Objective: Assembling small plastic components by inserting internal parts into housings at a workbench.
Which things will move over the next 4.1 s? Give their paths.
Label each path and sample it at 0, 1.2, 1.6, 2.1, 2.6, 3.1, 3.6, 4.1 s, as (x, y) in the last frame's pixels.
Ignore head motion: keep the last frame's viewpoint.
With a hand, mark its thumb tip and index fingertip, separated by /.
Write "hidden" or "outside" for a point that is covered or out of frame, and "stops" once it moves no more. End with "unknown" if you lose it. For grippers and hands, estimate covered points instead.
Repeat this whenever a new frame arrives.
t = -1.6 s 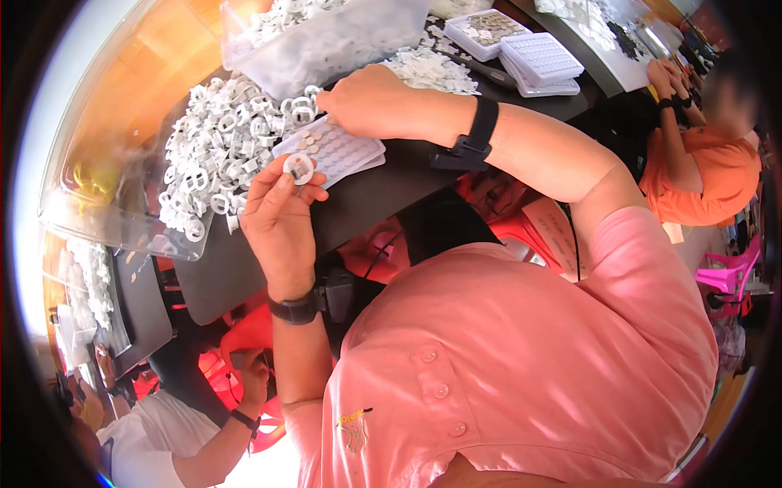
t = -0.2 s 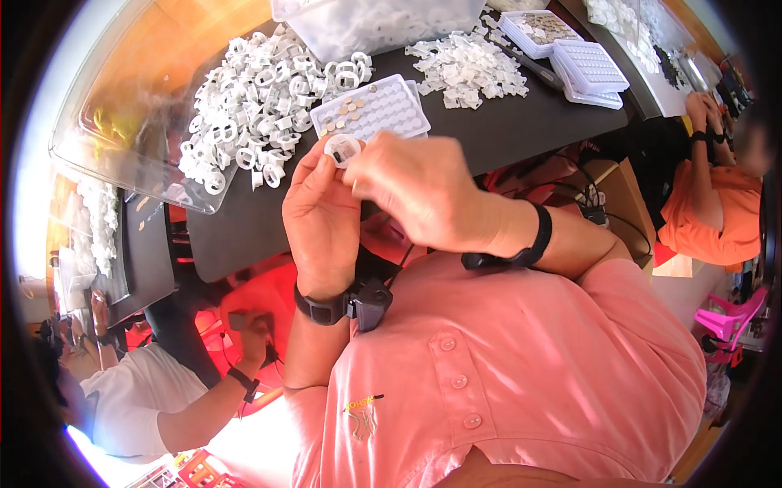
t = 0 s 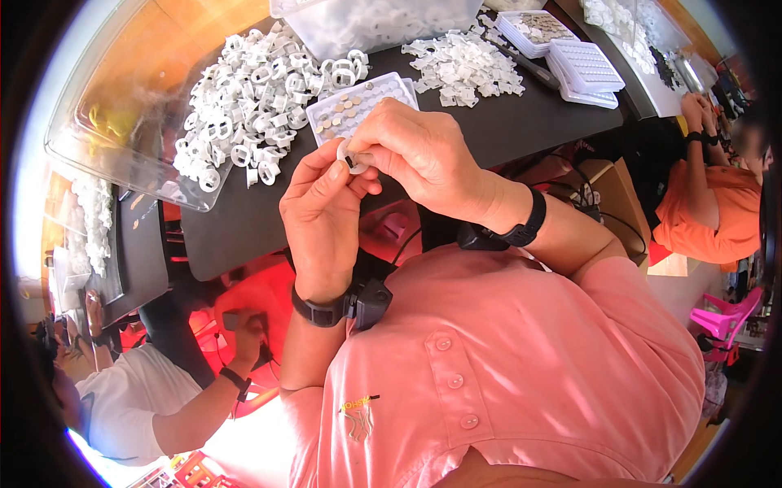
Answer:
white round plastic housing: (352, 157) (353, 171) (364, 172) (358, 171) (355, 172) (350, 169) (327, 140) (322, 158)
silver button cell battery: (358, 159) (359, 177) (373, 168) (361, 173) (358, 172) (356, 172) hidden hidden
left hand: (333, 165)/(341, 141) (337, 175)/(347, 153) (347, 175)/(357, 157) (343, 177)/(352, 157) (340, 176)/(351, 155) (333, 170)/(348, 152) (343, 142)/(334, 128) (312, 163)/(307, 146)
right hand: (368, 147)/(366, 147) (370, 181)/(373, 172) (383, 170)/(387, 164) (371, 172)/(376, 167) (365, 168)/(369, 165) (371, 176)/(372, 165) (390, 135)/(393, 132) (366, 135)/(357, 131)

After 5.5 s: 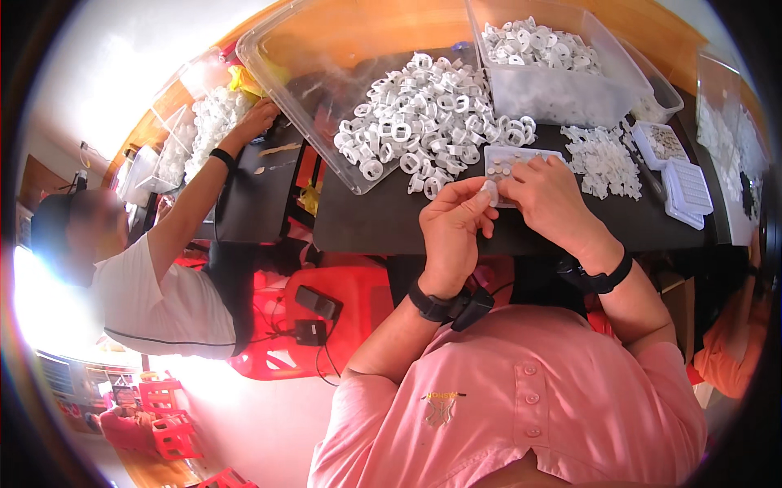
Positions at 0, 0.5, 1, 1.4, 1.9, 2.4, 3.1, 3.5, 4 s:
white round plastic housing: (489, 193) (482, 189) (482, 192) (471, 187) (478, 193) (478, 192) (478, 189) (483, 197) (483, 196)
left hand: (481, 195)/(484, 182) (472, 190)/(477, 178) (471, 192)/(476, 180) (455, 188)/(463, 175) (466, 194)/(471, 182) (466, 192)/(472, 180) (460, 190)/(469, 177) (467, 201)/(477, 187) (468, 199)/(480, 187)
right hand: (517, 197)/(509, 194) (515, 197)/(508, 198) (516, 203)/(510, 202) (510, 191)/(507, 187) (514, 210)/(510, 206) (510, 206)/(505, 201) (471, 259)/(471, 251) (472, 264)/(470, 252) (466, 264)/(467, 251)

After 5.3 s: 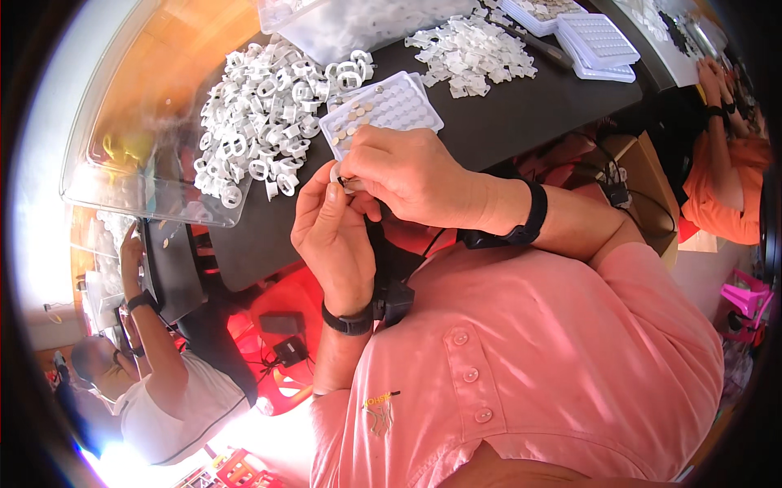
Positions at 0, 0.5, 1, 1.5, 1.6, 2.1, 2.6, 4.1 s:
white round plastic housing: (342, 178) (349, 179) (353, 181) (352, 182) (352, 183) (363, 184) stops
silver button cell battery: (347, 181) (351, 182) (356, 181) (356, 186) (357, 188) (366, 184) (365, 188) hidden
left hand: (328, 185)/(338, 160) (331, 184)/(342, 162) (332, 184)/(348, 161) (332, 185)/(348, 163) (332, 186)/(348, 164) (344, 188)/(354, 168) (345, 189)/(355, 169) (349, 194)/(353, 173)
right hand: (358, 184)/(351, 174) (365, 194)/(358, 177) (367, 187)/(361, 177) (369, 179)/(366, 172) (371, 183)/(368, 175) (375, 180)/(376, 175) (381, 186)/(381, 181) (377, 181)/(380, 175)

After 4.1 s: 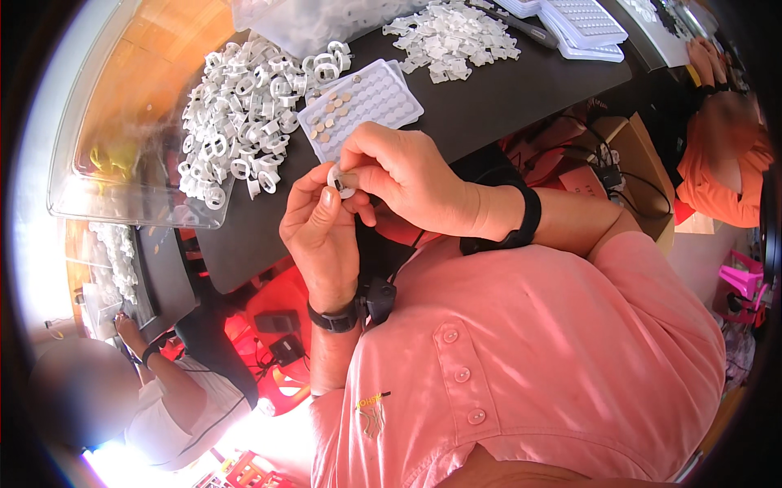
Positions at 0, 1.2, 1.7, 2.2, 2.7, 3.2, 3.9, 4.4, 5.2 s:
white round plastic housing: (341, 181) (347, 177) (314, 160) (325, 160) (340, 176) (339, 179) (343, 179) (346, 179) (355, 181)
left hand: (329, 188)/(333, 166) (332, 186)/(341, 163) (292, 178)/(303, 149) (300, 177)/(315, 147) (320, 186)/(332, 159) (320, 187)/(336, 161) (321, 187)/(338, 158) (333, 195)/(334, 161) (372, 192)/(348, 163)
right hand: (357, 173)/(359, 167) (377, 72)/(368, 68) (345, 227)/(340, 220) (361, 228)/(353, 225) (355, 165)/(356, 165) (351, 176)/(356, 176) (344, 170)/(347, 170) (353, 177)/(357, 171) (369, 178)/(368, 173)

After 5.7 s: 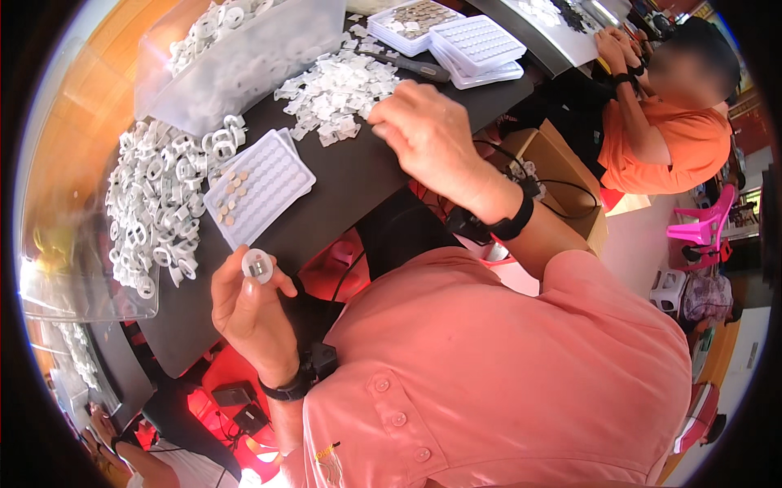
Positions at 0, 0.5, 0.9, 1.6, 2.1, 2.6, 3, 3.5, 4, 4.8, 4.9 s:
white round plastic housing: (257, 265) (262, 267) (263, 270) (267, 269) (267, 270) (268, 270) (245, 265) (238, 262) (239, 262) stops
small translucent white plastic cover: hidden (414, 92) (397, 126) (398, 134) (384, 164) (390, 153) (400, 167) (237, 261) (238, 263) (241, 269) (241, 270)
left hand: (249, 281)/(242, 247) (250, 281)/(246, 250) (253, 285)/(248, 252) (260, 284)/(252, 254) (261, 284)/(253, 253) (263, 286)/(252, 254) (232, 289)/(232, 248) (220, 276)/(229, 242) (222, 272)/(231, 241) stops
right hand: (382, 129)/(378, 124) (429, 110)/(425, 104) (424, 124)/(420, 117) (413, 131)/(410, 126) (399, 162)/(381, 160) (415, 184)/(400, 150) (411, 173)/(411, 163) (242, 257)/(252, 255) (239, 256)/(253, 254) (242, 264)/(238, 264) (242, 265)/(238, 264)

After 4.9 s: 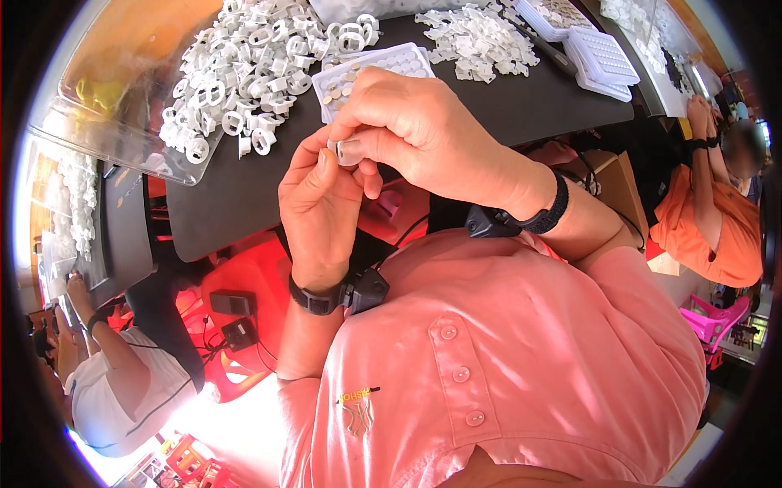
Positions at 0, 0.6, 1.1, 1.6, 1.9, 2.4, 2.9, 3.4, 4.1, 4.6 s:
white round plastic housing: (345, 151) (348, 151) (351, 155) (348, 151) (351, 156) (349, 150) (350, 35) hidden hidden hidden
small translucent white plastic cover: (348, 151) (352, 150) (354, 157) (351, 153) (353, 156) (353, 150) (354, 35) hidden hidden hidden
left hand: (321, 152)/(344, 127) (319, 154)/(341, 125) (325, 155)/(344, 131) (325, 164)/(342, 133) (330, 166)/(344, 139) (325, 162)/(338, 133) (313, 96)/(343, 53) (472, 98)/(463, 69) (506, 179)/(501, 124) (499, 180)/(501, 145)
right hand: (351, 147)/(346, 144) (350, 138)/(348, 139) (360, 161)/(353, 153) (356, 153)/(359, 138) (354, 153)/(361, 145) (366, 154)/(367, 146) (359, 31)/(380, 25) outside outside outside

